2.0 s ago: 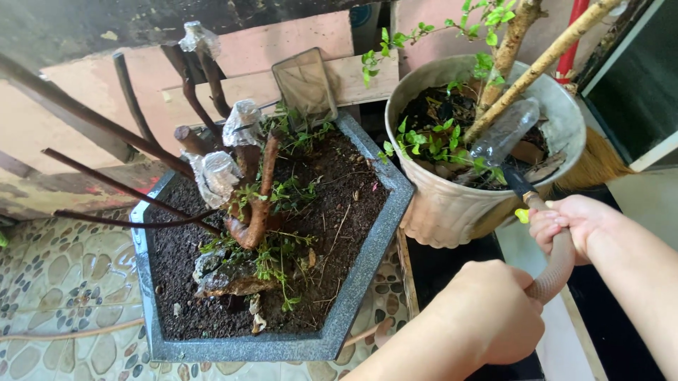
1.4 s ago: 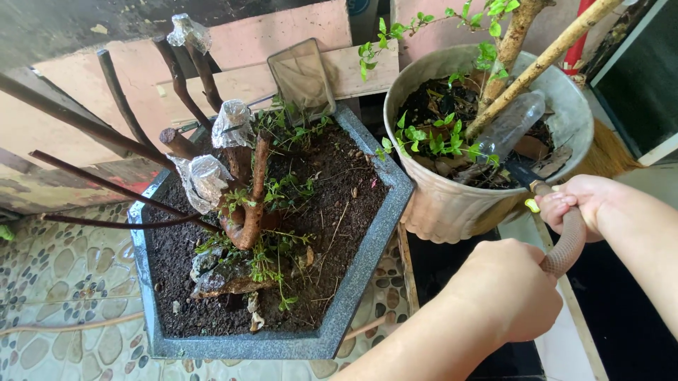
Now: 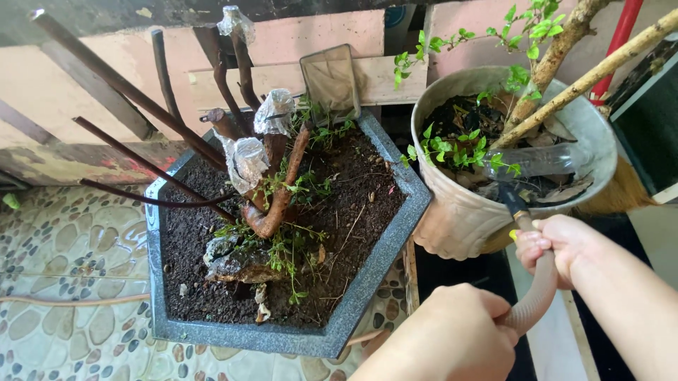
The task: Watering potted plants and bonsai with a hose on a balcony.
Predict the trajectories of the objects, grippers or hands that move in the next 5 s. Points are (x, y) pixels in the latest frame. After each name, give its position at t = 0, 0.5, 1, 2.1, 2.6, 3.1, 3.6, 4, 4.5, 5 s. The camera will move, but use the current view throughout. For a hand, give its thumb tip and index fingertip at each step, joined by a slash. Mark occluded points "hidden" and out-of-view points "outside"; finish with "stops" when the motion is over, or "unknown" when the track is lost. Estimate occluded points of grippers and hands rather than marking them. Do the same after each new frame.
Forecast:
garden hose with spray nozzle: (541, 286) (456, 342) outside (115, 273) (87, 265) (58, 330) (81, 238) (112, 161) (114, 181) (99, 155)
left hand: (515, 342)/(513, 337) outside outside outside/(28, 330) outside outside outside/(8, 262) (31, 172)/(53, 177) (37, 173)/(58, 179) (29, 159)/(45, 170)
right hand: (526, 228)/(520, 231) (437, 242)/(427, 261) (287, 328)/(279, 347) (167, 208)/(159, 221) (164, 211)/(153, 221) (165, 278)/(146, 290) (154, 192)/(141, 204) (175, 123)/(165, 134) (183, 155)/(169, 163) (165, 122)/(154, 133)

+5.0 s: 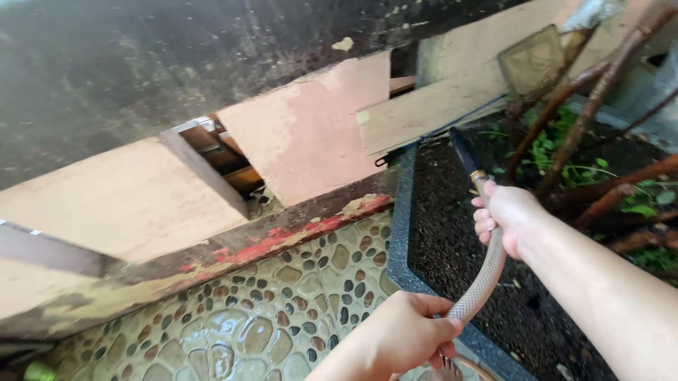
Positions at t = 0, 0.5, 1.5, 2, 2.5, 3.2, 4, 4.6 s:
garden hose with spray nozzle: (489, 267) (514, 321) outside outside outside outside outside outside
left hand: (461, 324)/(465, 328) (470, 373)/(470, 373) outside outside outside outside outside outside
right hand: (489, 184)/(478, 206) (513, 232)/(503, 254) (562, 317)/(568, 343) outside outside outside outside outside

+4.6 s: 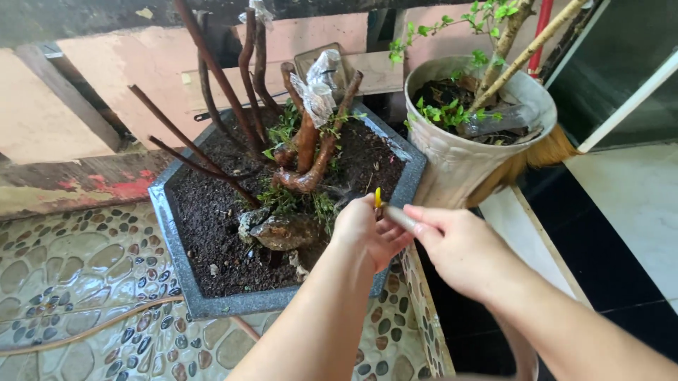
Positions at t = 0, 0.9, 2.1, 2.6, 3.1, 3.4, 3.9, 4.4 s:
garden hose with spray nozzle: (400, 218) (399, 152) (462, 164) (459, 146) (483, 175) (478, 182) (470, 192) (502, 133)
left hand: (371, 196)/(389, 205) (376, 199)/(386, 203) (481, 179)/(462, 167) (481, 162)/(458, 145) (505, 184)/(495, 175) (496, 195)/(494, 185) (489, 195)/(490, 198) (522, 169)/(514, 171)
right hand: (415, 223)/(405, 210) (406, 154)/(408, 148) (406, 134)/(399, 144) (409, 117)/(398, 113) (417, 164)/(408, 171) (410, 162)/(406, 164) (409, 173)/(403, 173) (469, 90)/(457, 108)

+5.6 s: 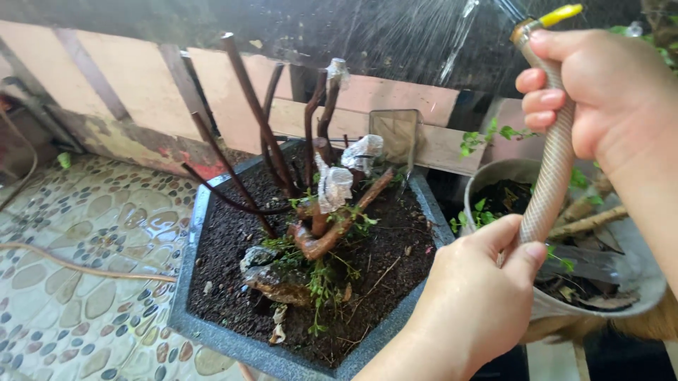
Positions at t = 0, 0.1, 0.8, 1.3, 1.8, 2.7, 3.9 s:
garden hose with spray nozzle: (554, 169) (535, 163) (499, 140) (584, 151) (593, 200) (596, 89) (593, 217)
left hand: (542, 246)/(536, 232) (527, 237)/(523, 227) (498, 214)/(492, 205) (577, 217)/(565, 216) (590, 237)/(576, 233) (604, 118)/(587, 131) (591, 244)/(577, 246)
right hand: (535, 38)/(535, 51) (509, 30)/(511, 41) (463, 7)/(456, 24) (576, 40)/(552, 57) (594, 129)/(593, 141) (581, 28)/(597, 32) (612, 159)/(612, 163)

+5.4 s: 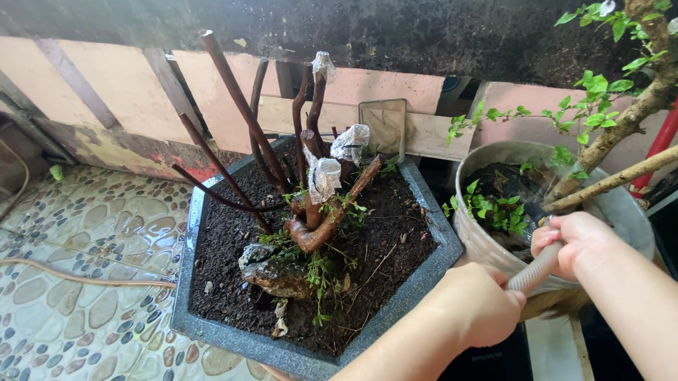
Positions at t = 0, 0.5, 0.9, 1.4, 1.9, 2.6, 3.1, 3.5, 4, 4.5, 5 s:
garden hose with spray nozzle: (538, 267) (507, 264) (479, 255) (470, 250) (473, 255) (512, 231) (540, 256) (631, 297) (611, 290) (601, 270) (597, 273)
left hand: (523, 301)/(514, 289) (497, 292)/(493, 276) (469, 281)/(466, 269) (463, 267)/(472, 265) (468, 268)/(476, 266) (507, 256)/(509, 263) (509, 314)/(501, 296) (594, 360)/(585, 336) (572, 350)/(564, 333) (561, 332)/(555, 316) (557, 327)/(551, 312)
right hand: (549, 219)/(553, 226) (522, 236)/(505, 242) (492, 226)/(479, 234) (480, 221)/(465, 226) (478, 224)/(468, 233) (523, 197)/(526, 195) (579, 200)/(573, 199) (625, 229)/(613, 237) (622, 222)/(602, 225) (610, 223)/(603, 221) (608, 220)/(601, 221)

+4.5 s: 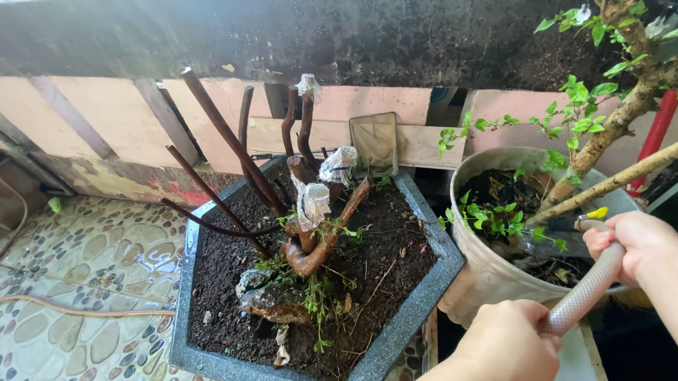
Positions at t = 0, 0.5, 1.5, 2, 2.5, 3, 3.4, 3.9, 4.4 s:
garden hose with spray nozzle: (595, 277) (591, 279) (560, 282) (573, 284) (581, 286) (576, 282) (569, 277) (512, 240) (480, 209)
left hand: (558, 345)/(552, 328) (554, 340)/(548, 325) (522, 334)/(513, 319) (536, 337)/(529, 322) (542, 340)/(536, 326) (539, 336)/(533, 323) (528, 334)/(521, 316) (469, 284)/(477, 271) (416, 269)/(413, 260)
right hand: (601, 227)/(595, 226) (600, 224)/(593, 225) (575, 229)/(572, 233) (581, 233)/(581, 232) (589, 231)/(588, 234) (584, 227)/(581, 230) (580, 221)/(579, 223) (558, 187)/(533, 208) (542, 159)/(527, 166)

